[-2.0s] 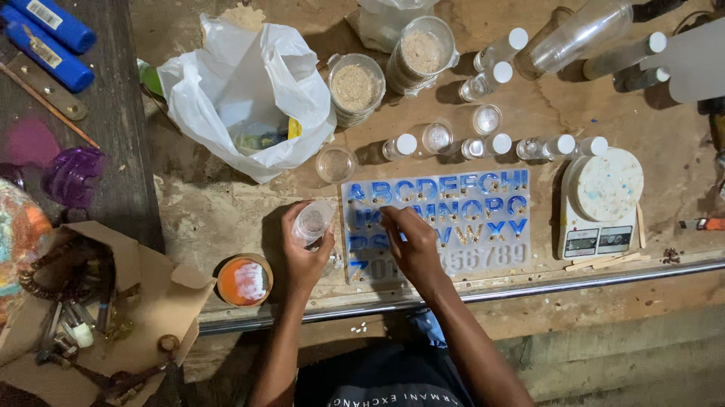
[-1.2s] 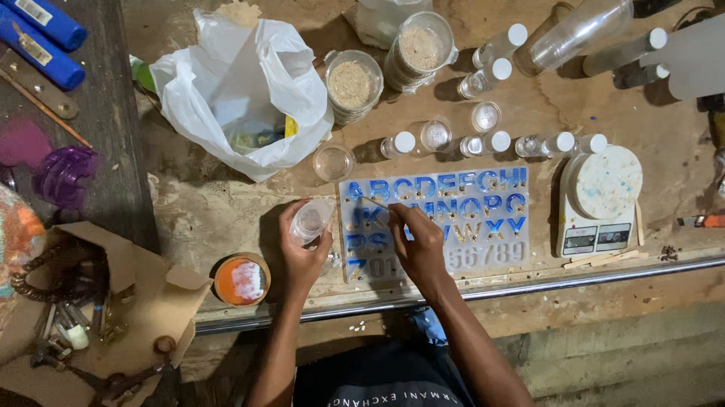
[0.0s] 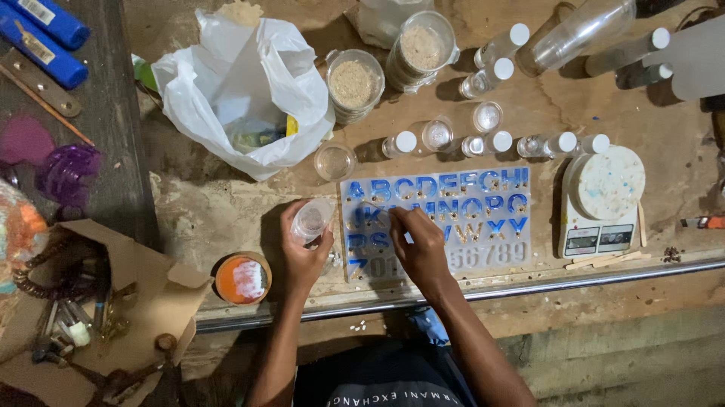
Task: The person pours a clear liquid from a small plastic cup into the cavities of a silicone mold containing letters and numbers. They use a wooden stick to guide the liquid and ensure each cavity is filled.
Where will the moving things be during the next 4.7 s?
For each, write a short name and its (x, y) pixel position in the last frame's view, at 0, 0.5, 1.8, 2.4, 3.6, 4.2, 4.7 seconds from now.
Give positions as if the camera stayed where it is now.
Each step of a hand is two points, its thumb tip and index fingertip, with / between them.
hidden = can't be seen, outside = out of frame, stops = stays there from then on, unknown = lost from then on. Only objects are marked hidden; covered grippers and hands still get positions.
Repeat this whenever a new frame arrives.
small clear plastic cup: (312, 222) (334, 226) (345, 221) stops
left hand: (331, 230)/(304, 203) (338, 237)/(330, 203) (342, 233)/(340, 200) (341, 229)/(340, 200) (344, 229)/(339, 198) stops

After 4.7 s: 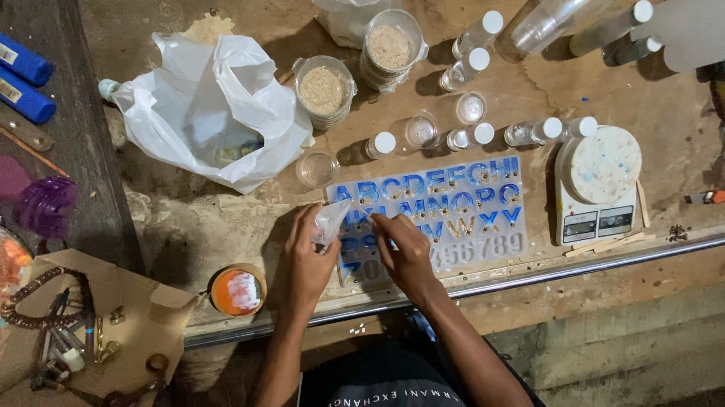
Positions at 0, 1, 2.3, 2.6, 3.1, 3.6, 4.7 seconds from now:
small clear plastic cup: (330, 223) (300, 232) stops
left hand: (334, 234)/(321, 205) (321, 232)/(294, 215) stops

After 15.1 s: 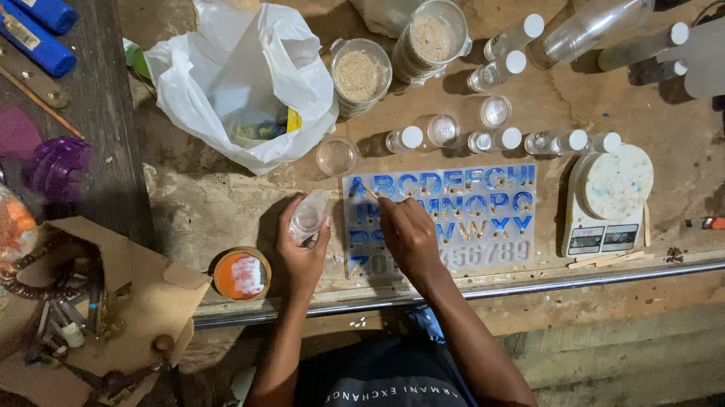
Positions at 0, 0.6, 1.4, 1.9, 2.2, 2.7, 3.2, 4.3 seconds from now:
wooden stick: (373, 193) (375, 199) (380, 206) (373, 204) (366, 202) (361, 202) (367, 192) (386, 207)
right hand: (383, 207)/(378, 203) (386, 210)/(380, 210) (391, 217)/(384, 215) (385, 217)/(379, 217) (379, 214)/(372, 214) (375, 215)/(369, 216) (378, 204)/(375, 203) (400, 222)/(393, 218)

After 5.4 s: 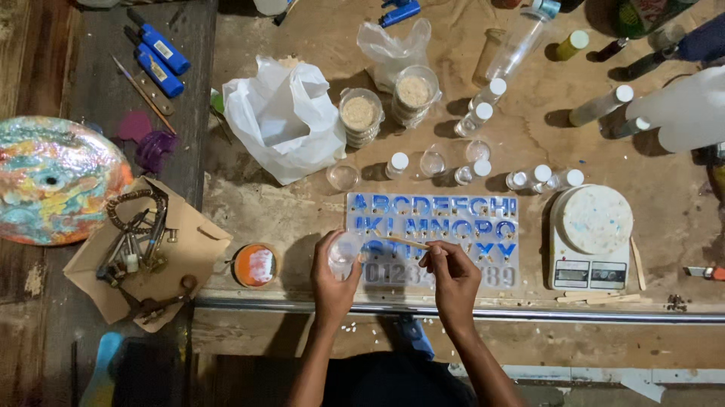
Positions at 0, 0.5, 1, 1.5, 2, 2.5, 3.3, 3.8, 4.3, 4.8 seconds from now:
small clear plastic cup: (344, 253) (352, 250) (356, 241) (363, 225) (363, 222) (355, 222) (349, 221) (328, 229) stops
wooden stick: (408, 242) (376, 238) (380, 240) (387, 221) (396, 211) (397, 205) (392, 203) (386, 206) stops
left hand: (357, 258)/(339, 229) (369, 256)/(349, 224) (362, 251)/(355, 218) (372, 233)/(362, 205) (374, 228)/(366, 207) (366, 227)/(358, 210) (360, 227)/(347, 207) (344, 235)/(324, 218) stops
right hand: (437, 246)/(426, 244) (385, 243)/(379, 242) (401, 233)/(389, 238) (411, 216)/(400, 216) (419, 205)/(408, 206) (423, 202)/(415, 203) (409, 200)/(402, 198) (397, 212)/(393, 208) (394, 214)/(389, 212) (392, 213)/(388, 213)

